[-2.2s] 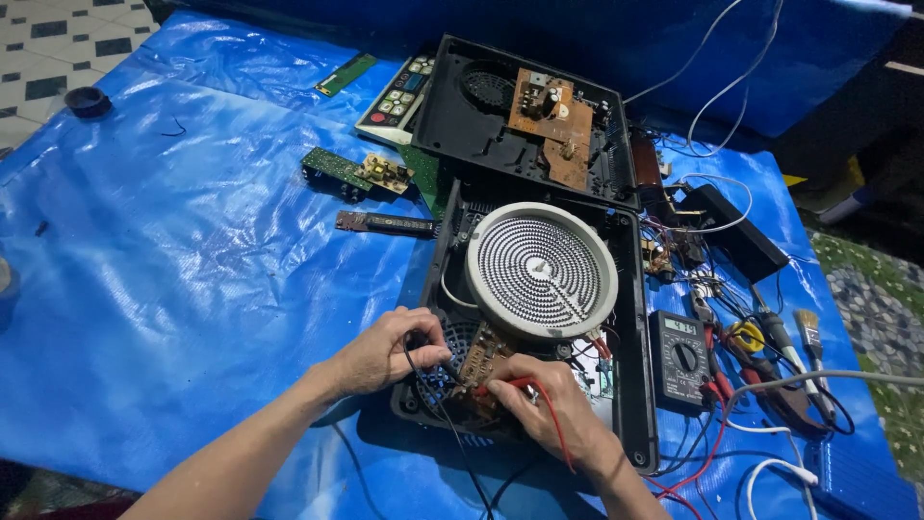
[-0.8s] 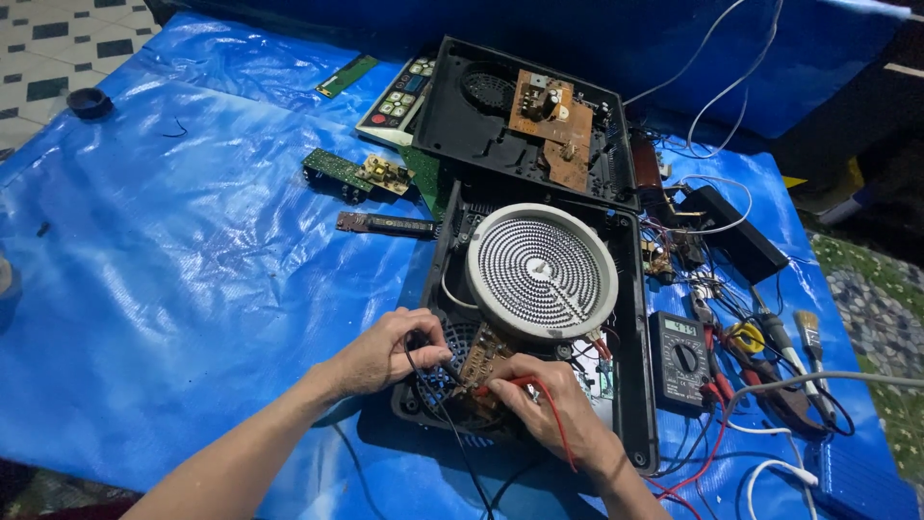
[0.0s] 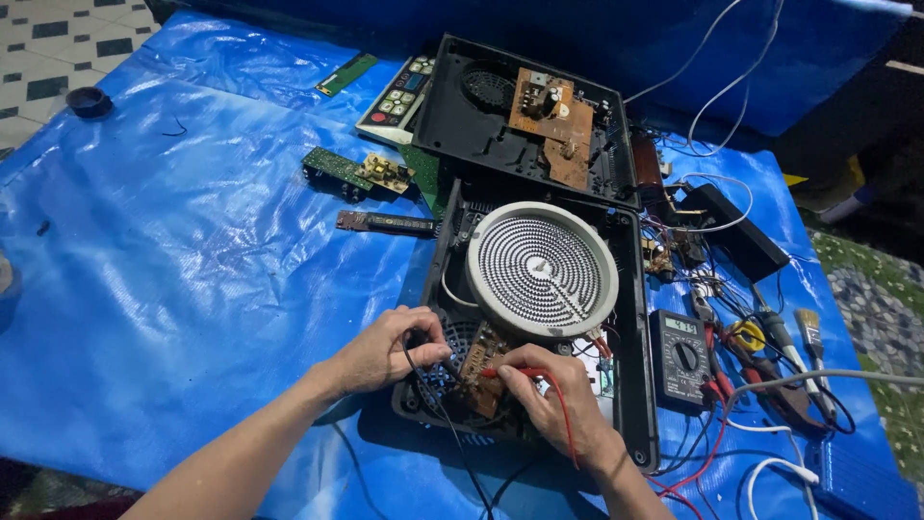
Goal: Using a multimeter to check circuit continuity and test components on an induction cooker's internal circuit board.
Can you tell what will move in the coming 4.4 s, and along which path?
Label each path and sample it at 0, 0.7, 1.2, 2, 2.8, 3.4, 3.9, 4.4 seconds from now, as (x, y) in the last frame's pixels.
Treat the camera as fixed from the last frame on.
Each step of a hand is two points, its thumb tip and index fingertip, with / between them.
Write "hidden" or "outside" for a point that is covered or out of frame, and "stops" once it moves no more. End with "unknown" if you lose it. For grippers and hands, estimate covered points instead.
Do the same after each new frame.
red multimeter probe: (514, 373) (505, 378) (507, 372) (511, 373) (509, 376) (507, 374) (506, 378) (501, 387)
right hand: (503, 373)/(495, 371) (495, 385)/(486, 378) (494, 377)/(490, 371) (501, 379)/(494, 371) (501, 381)/(494, 375) (497, 380)/(491, 373) (493, 386)/(486, 377) (490, 395)/(484, 387)

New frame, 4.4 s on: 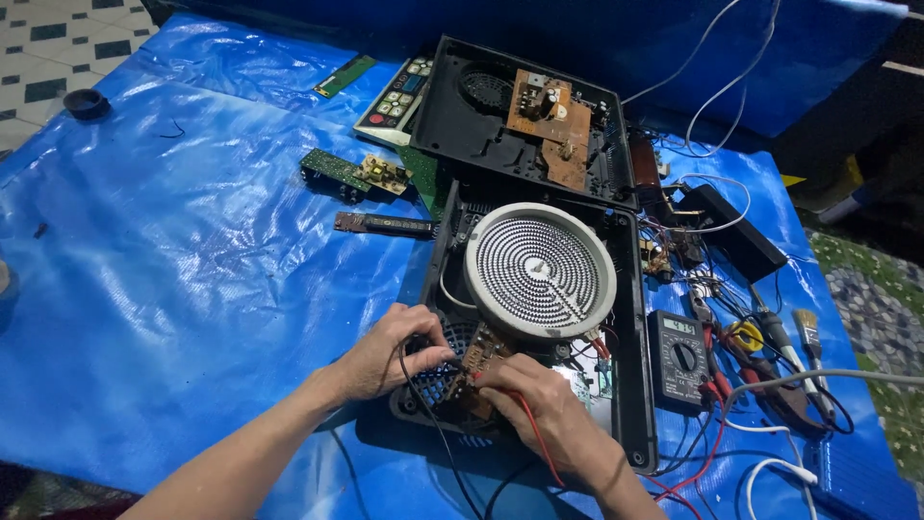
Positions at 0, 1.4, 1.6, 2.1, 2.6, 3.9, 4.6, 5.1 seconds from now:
red multimeter probe: (500, 387) (505, 377) (515, 371) (593, 322) (580, 315) (567, 310) (617, 307) (626, 351)
black multimeter probe: (432, 348) (432, 350) (432, 349) (450, 298) (483, 294) (478, 295) (448, 287) (544, 310)
left hand: (452, 359)/(441, 360) (449, 358)/(440, 360) (448, 356)/(438, 354) (467, 307)/(460, 303) (492, 308)/(493, 299) (488, 312)/(488, 296) (474, 293)/(469, 298) (634, 341)/(670, 310)
right hand: (488, 396)/(482, 387) (490, 387)/(486, 378) (505, 375)/(492, 370) (584, 330)/(576, 316) (563, 325)/(563, 309) (558, 331)/(551, 307) (608, 314)/(603, 302) (617, 361)/(598, 349)

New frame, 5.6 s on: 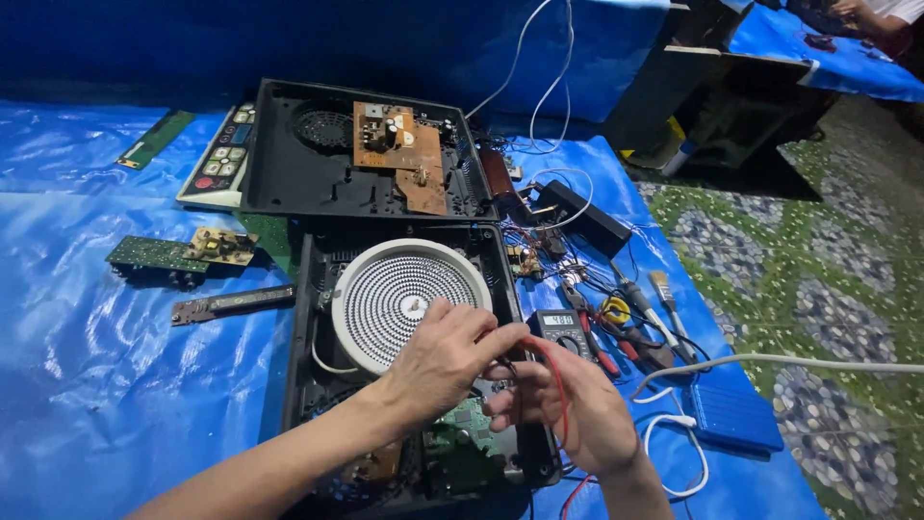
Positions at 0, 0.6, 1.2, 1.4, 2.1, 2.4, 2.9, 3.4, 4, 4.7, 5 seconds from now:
red multimeter probe: (517, 339) (632, 301) (616, 316) stops
black multimeter probe: (504, 364) (637, 292) hidden hidden hidden hidden hidden hidden hidden hidden hidden
left hand: (504, 346)/(523, 325) (500, 351)/(522, 291) (395, 404)/(404, 345) (383, 423)/(393, 367) (384, 423)/(398, 369) (384, 426)/(398, 371) stops
right hand: (559, 352)/(509, 337) (665, 315)/(651, 319) (584, 351)/(596, 330) (547, 363)/(589, 331) (567, 353)/(571, 350) (569, 359)/(567, 347) (564, 350)/(577, 356) (564, 351)/(569, 354) (567, 356)/(575, 356) stops

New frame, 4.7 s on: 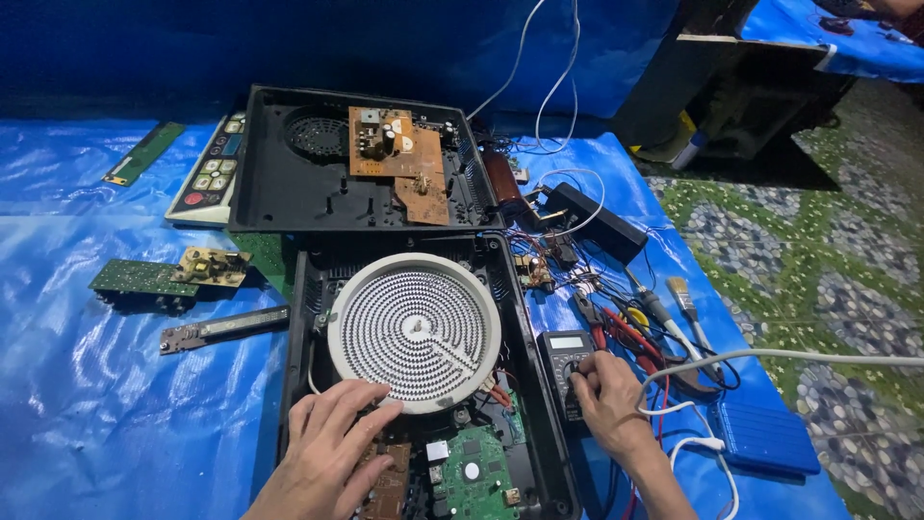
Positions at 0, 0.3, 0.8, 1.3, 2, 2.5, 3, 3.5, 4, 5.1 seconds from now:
right hand: (579, 378)/(585, 378) (580, 377)/(585, 379) (581, 380)/(581, 370) (580, 379)/(581, 373) (578, 376)/(581, 370) (579, 377)/(583, 371) (579, 376)/(583, 371) (578, 376)/(581, 369) (602, 359)/(600, 354) (575, 377)/(580, 369)

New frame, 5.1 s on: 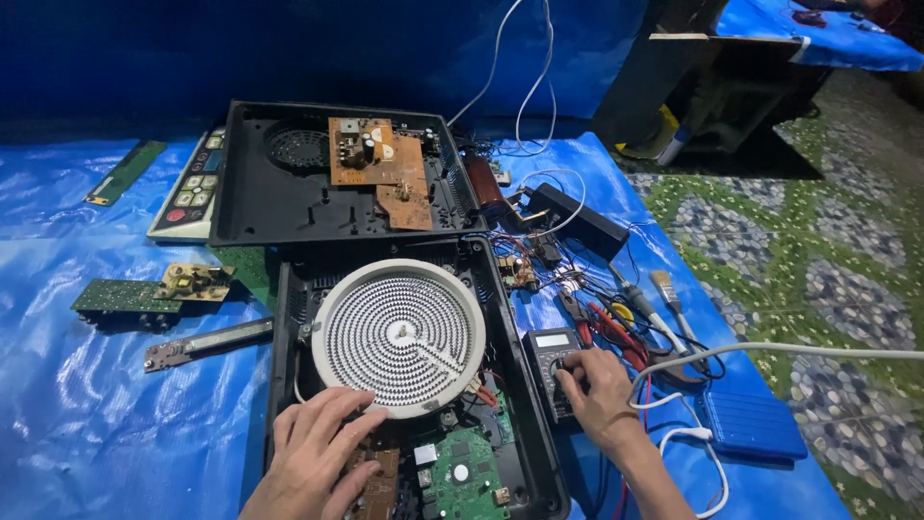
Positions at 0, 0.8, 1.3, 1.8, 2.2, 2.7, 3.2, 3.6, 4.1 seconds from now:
right hand: (563, 375)/(568, 367) (530, 396)/(525, 378) (562, 404)/(536, 408) (570, 423)/(534, 416) (559, 430)/(532, 411) (551, 416)/(547, 395) (555, 403)/(555, 401) (569, 373)/(579, 388) (486, 341)/(490, 279)

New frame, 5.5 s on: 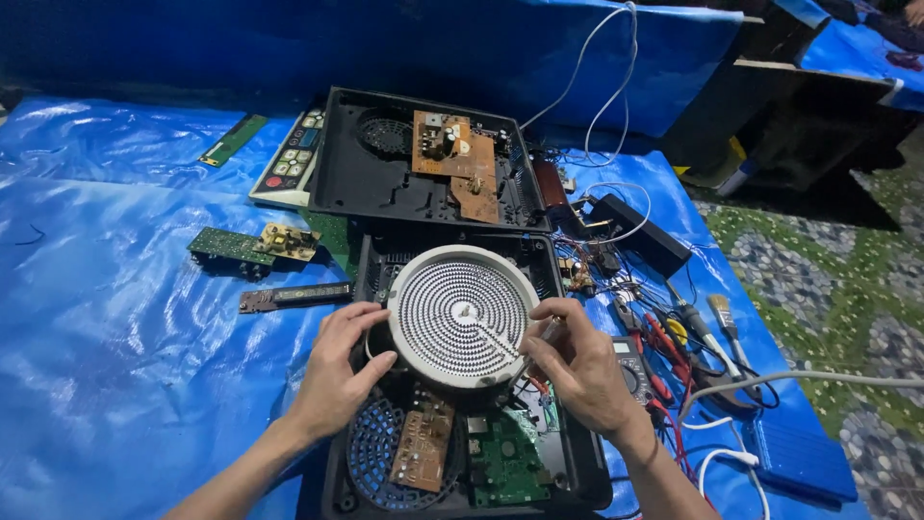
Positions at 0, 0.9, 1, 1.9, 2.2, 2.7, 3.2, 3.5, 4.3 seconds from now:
left hand: (392, 358)/(388, 314) (375, 352)/(371, 307) (374, 353)/(371, 308) (372, 352)/(372, 309) (372, 350)/(372, 309) (378, 342)/(373, 303) (370, 349)/(371, 310) stops
right hand: (523, 348)/(531, 315) (522, 353)/(529, 331) (522, 353)/(529, 334) (519, 355)/(524, 345) (538, 341)/(521, 363) (497, 330)/(505, 380) (521, 353)/(505, 356) (519, 339)/(523, 338) (510, 342)/(504, 313)

